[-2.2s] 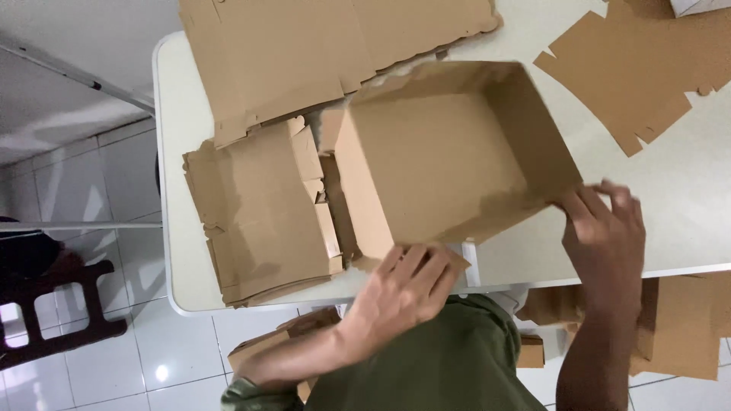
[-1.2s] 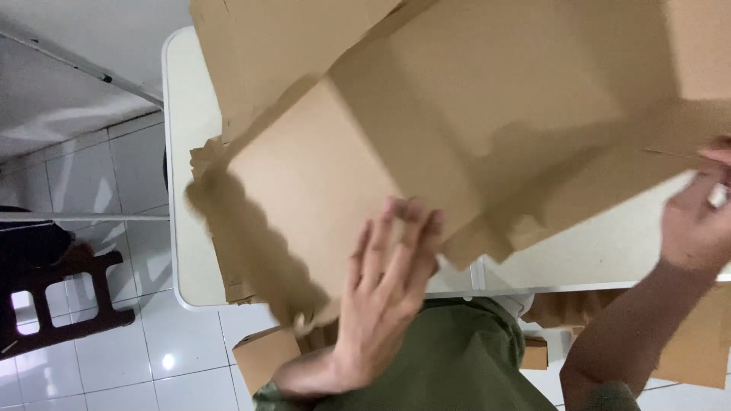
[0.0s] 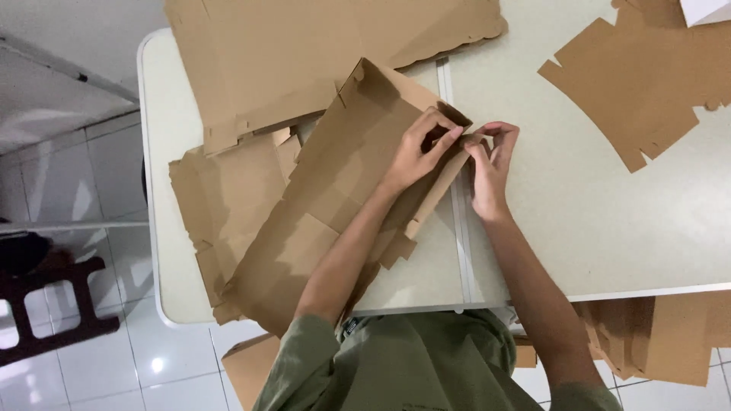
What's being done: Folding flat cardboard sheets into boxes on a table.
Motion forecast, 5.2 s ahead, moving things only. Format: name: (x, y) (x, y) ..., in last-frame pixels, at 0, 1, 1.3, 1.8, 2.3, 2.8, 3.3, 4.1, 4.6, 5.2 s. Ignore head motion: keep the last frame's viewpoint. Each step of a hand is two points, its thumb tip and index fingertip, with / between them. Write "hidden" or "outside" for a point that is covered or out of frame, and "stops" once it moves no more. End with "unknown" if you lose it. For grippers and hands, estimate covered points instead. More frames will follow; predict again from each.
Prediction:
left hand: (458, 133)/(456, 130) (451, 133)/(451, 134) (453, 134)/(454, 133) (455, 136)/(455, 137) (453, 137)/(453, 142) (461, 145)/(461, 138) (455, 143)/(459, 135) (454, 144)/(459, 139) (454, 143)/(458, 141) (456, 149)/(458, 151)
right hand: (466, 143)/(486, 129) (467, 141)/(484, 131) (469, 138)/(484, 131) (469, 139)/(484, 133) (469, 141)/(485, 134) (469, 143)/(486, 134) (479, 134)/(480, 132) (472, 142)/(480, 135) (477, 142)/(478, 138) (475, 135)/(481, 127)

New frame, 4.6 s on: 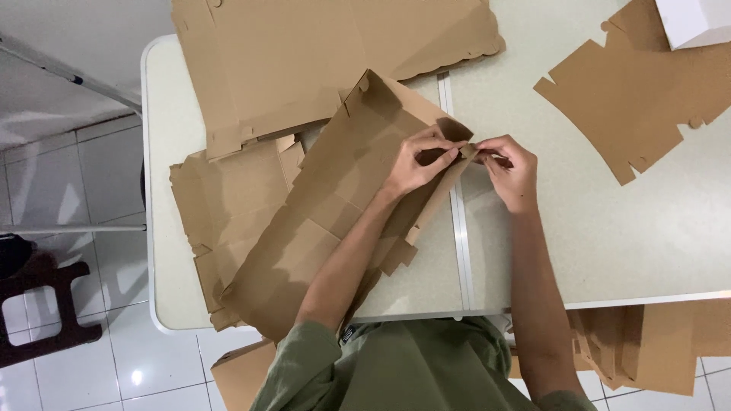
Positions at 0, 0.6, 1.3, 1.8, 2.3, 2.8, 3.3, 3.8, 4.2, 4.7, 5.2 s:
brown cardboard box with scalloped lid: (340, 207) (341, 206) (339, 201) (339, 203) (339, 203) (341, 203) (340, 205) (341, 206) (352, 208) (394, 207) (420, 202)
left hand: (458, 150)/(463, 148) (460, 155)/(462, 158) (458, 144)/(462, 139) (453, 141)/(459, 130) (460, 158)/(450, 158) (439, 139)/(456, 154) (440, 138)/(449, 159) (445, 134)/(449, 166) (452, 159)/(444, 179) (345, 166)/(306, 134) (355, 192)/(347, 190)
right hand: (479, 150)/(480, 147) (477, 143)/(483, 135) (471, 137)/(479, 139) (469, 140)/(468, 142) (464, 144)/(460, 128) (459, 143)/(478, 171) (463, 152)/(471, 172) (461, 156)/(466, 179) (473, 142)/(477, 172) (514, 122)/(532, 149) (484, 114)/(508, 133)

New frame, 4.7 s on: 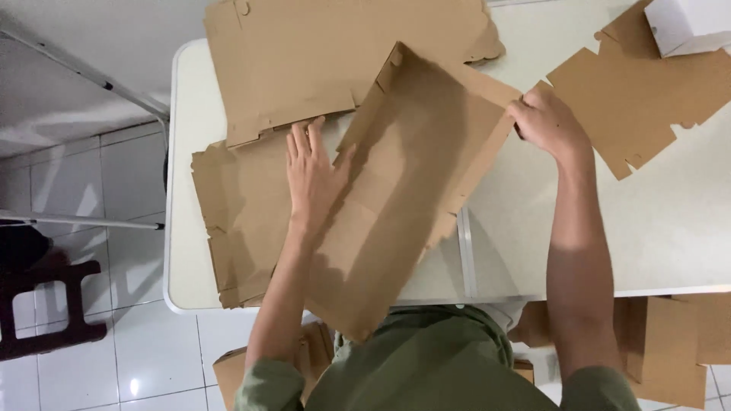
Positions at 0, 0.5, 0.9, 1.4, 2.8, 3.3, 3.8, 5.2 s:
brown cardboard box with scalloped lid: (400, 188) (425, 186) (423, 193) (424, 192) (428, 192) (430, 192) (432, 196) (426, 156)
left hand: (355, 150)/(321, 119) (363, 177)/(356, 176) (363, 167)/(359, 163) (371, 193)/(366, 187) (389, 212)/(383, 197) (372, 212)/(370, 193) (344, 250)/(360, 222) (371, 214)/(362, 198)
right hand: (512, 110)/(529, 134) (485, 103)/(507, 121) (485, 133)/(497, 153) (485, 189)/(494, 193) (453, 208)/(456, 192) (487, 195)/(498, 187) (504, 248)/(494, 215) (481, 219)/(490, 192)

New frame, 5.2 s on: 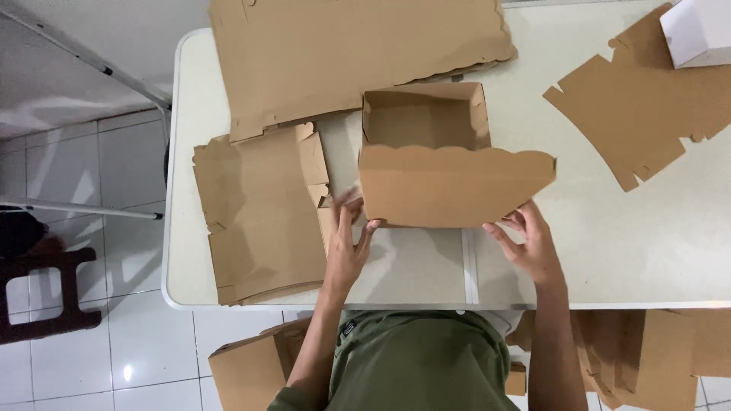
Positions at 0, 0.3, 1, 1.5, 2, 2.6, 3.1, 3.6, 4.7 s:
brown cardboard box with scalloped lid: (434, 162) (433, 181) (435, 156) (431, 158) (436, 235) (436, 241) (441, 234) (438, 237) (437, 241)
left hand: (377, 220)/(368, 202) (371, 234)/(371, 213) (374, 194)/(362, 185) (380, 195)/(379, 186) (377, 186)/(370, 169) (373, 198)/(377, 183) (379, 195)/(376, 190) (380, 194)/(372, 186) (378, 188)/(375, 185)
right hand: (487, 227)/(498, 201) (494, 246)/(493, 231) (494, 188)/(491, 196) (482, 173)/(489, 147) (481, 183)/(488, 163) (477, 194)/(491, 166) (483, 172)/(487, 155) (482, 171)/(486, 177) (490, 162)/(490, 179)

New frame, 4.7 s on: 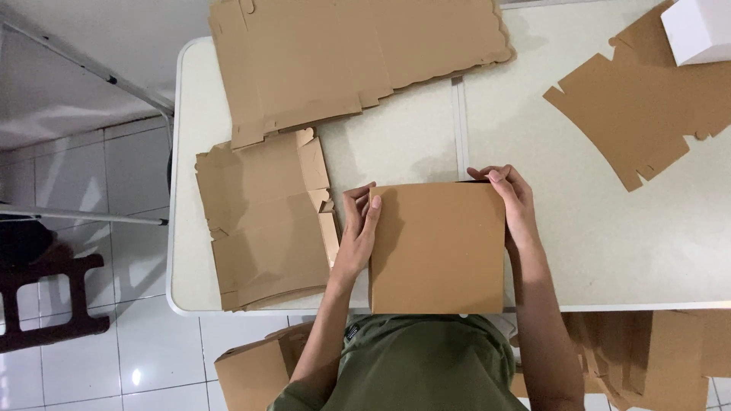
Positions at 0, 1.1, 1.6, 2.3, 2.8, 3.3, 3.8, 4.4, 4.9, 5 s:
brown cardboard box with scalloped lid: (437, 248) (445, 222) (458, 216) (435, 214) (435, 233) (417, 207) (420, 190) (498, 309) (490, 230) (454, 203)
left hand: (378, 195)/(375, 192) (394, 270)/(374, 233) (404, 278)/(392, 242) (380, 268)/(372, 238) (363, 266)/(358, 206) (347, 207)/(326, 176) (343, 204)/(327, 181) (398, 342)/(400, 220) (403, 280)/(372, 200) (380, 240)/(346, 183)
right hand: (491, 167)/(491, 185) (492, 238)/(517, 184) (500, 251)/(530, 210) (519, 237)/(514, 179) (490, 245)/(515, 200) (462, 211)/(486, 161) (498, 216)/(490, 189) (512, 203)/(479, 198) (542, 211)/(507, 178) (545, 215)/(511, 175)

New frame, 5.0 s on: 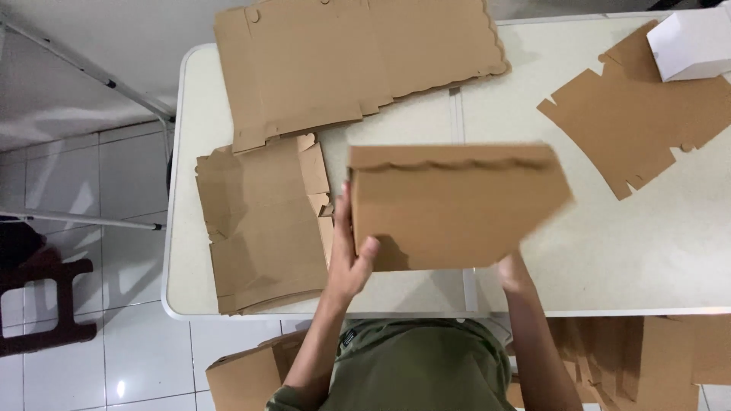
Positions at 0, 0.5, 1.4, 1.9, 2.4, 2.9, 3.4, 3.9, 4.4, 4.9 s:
brown cardboard box with scalloped lid: (451, 208) (444, 211) (448, 210) (439, 184) (417, 183) (409, 181) (454, 167) (449, 165) (440, 168) (443, 171)
left hand: (380, 243)/(346, 187) (373, 232)/(358, 190) (388, 235)/(377, 195) (388, 237)/(393, 221) (404, 266)/(397, 224) (352, 219)/(348, 196) (392, 240)/(368, 205) (442, 234)/(446, 225) (453, 226)/(457, 222) (465, 222)/(471, 219)
right hand: (538, 220)/(505, 182) (469, 232)/(506, 196) (471, 242)/(501, 201) (490, 218)/(516, 173) (444, 245)/(446, 196) (439, 240)/(441, 202) (529, 190)/(512, 183) (513, 211)/(500, 194) (463, 223)/(475, 224) (470, 220)/(461, 232)

